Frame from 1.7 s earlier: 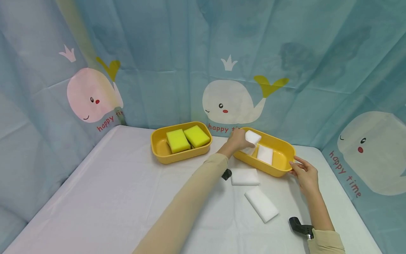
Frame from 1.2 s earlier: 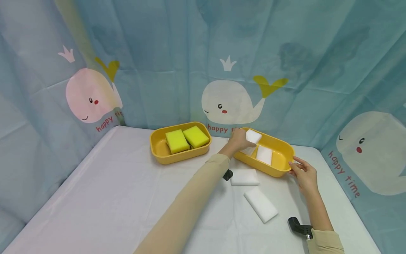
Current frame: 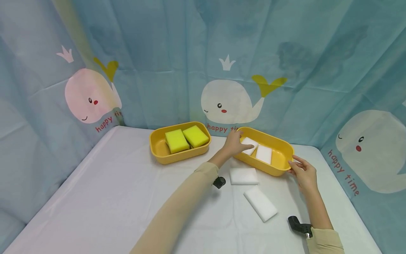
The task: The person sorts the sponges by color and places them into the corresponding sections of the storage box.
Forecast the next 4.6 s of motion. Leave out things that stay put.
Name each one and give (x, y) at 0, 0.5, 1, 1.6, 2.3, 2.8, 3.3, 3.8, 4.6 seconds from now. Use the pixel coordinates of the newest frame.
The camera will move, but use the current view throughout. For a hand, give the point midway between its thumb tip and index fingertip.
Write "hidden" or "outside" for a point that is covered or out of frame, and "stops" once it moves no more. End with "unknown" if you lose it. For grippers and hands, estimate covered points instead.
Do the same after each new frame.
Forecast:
left hand: (245, 140) (244, 143) (243, 150) (240, 156) (239, 171) (237, 177) (236, 176) (235, 173) (238, 172)

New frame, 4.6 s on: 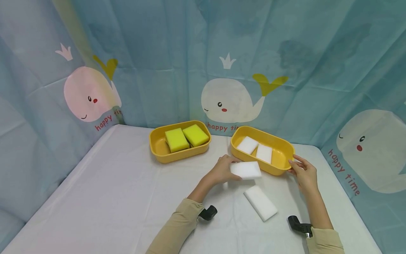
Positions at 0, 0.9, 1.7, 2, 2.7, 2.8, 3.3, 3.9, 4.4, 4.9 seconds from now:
white sponge: (245, 170) (251, 167) (260, 159) (263, 155) (269, 149) (270, 148) (272, 146) (271, 145) (266, 153) (266, 153)
left hand: (238, 172) (243, 169) (252, 162) (256, 158) (261, 155) (262, 155) (265, 153) (265, 151) (265, 153) (262, 150)

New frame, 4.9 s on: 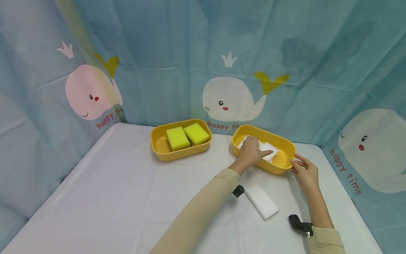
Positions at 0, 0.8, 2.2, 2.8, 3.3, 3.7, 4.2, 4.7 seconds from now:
left hand: (263, 149) (260, 153) (254, 185) (254, 193) (253, 195) (252, 195) (249, 194) (248, 193)

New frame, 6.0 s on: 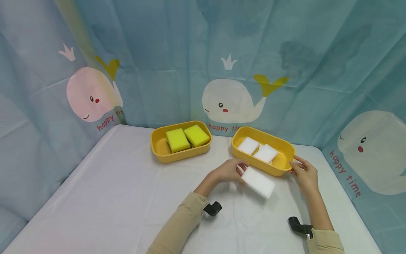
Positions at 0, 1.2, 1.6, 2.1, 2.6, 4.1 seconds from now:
white sponge: (258, 182) (260, 165) (260, 162) (259, 155) (259, 149) (257, 151)
left hand: (245, 177) (247, 161) (247, 157) (246, 152) (246, 148) (243, 144)

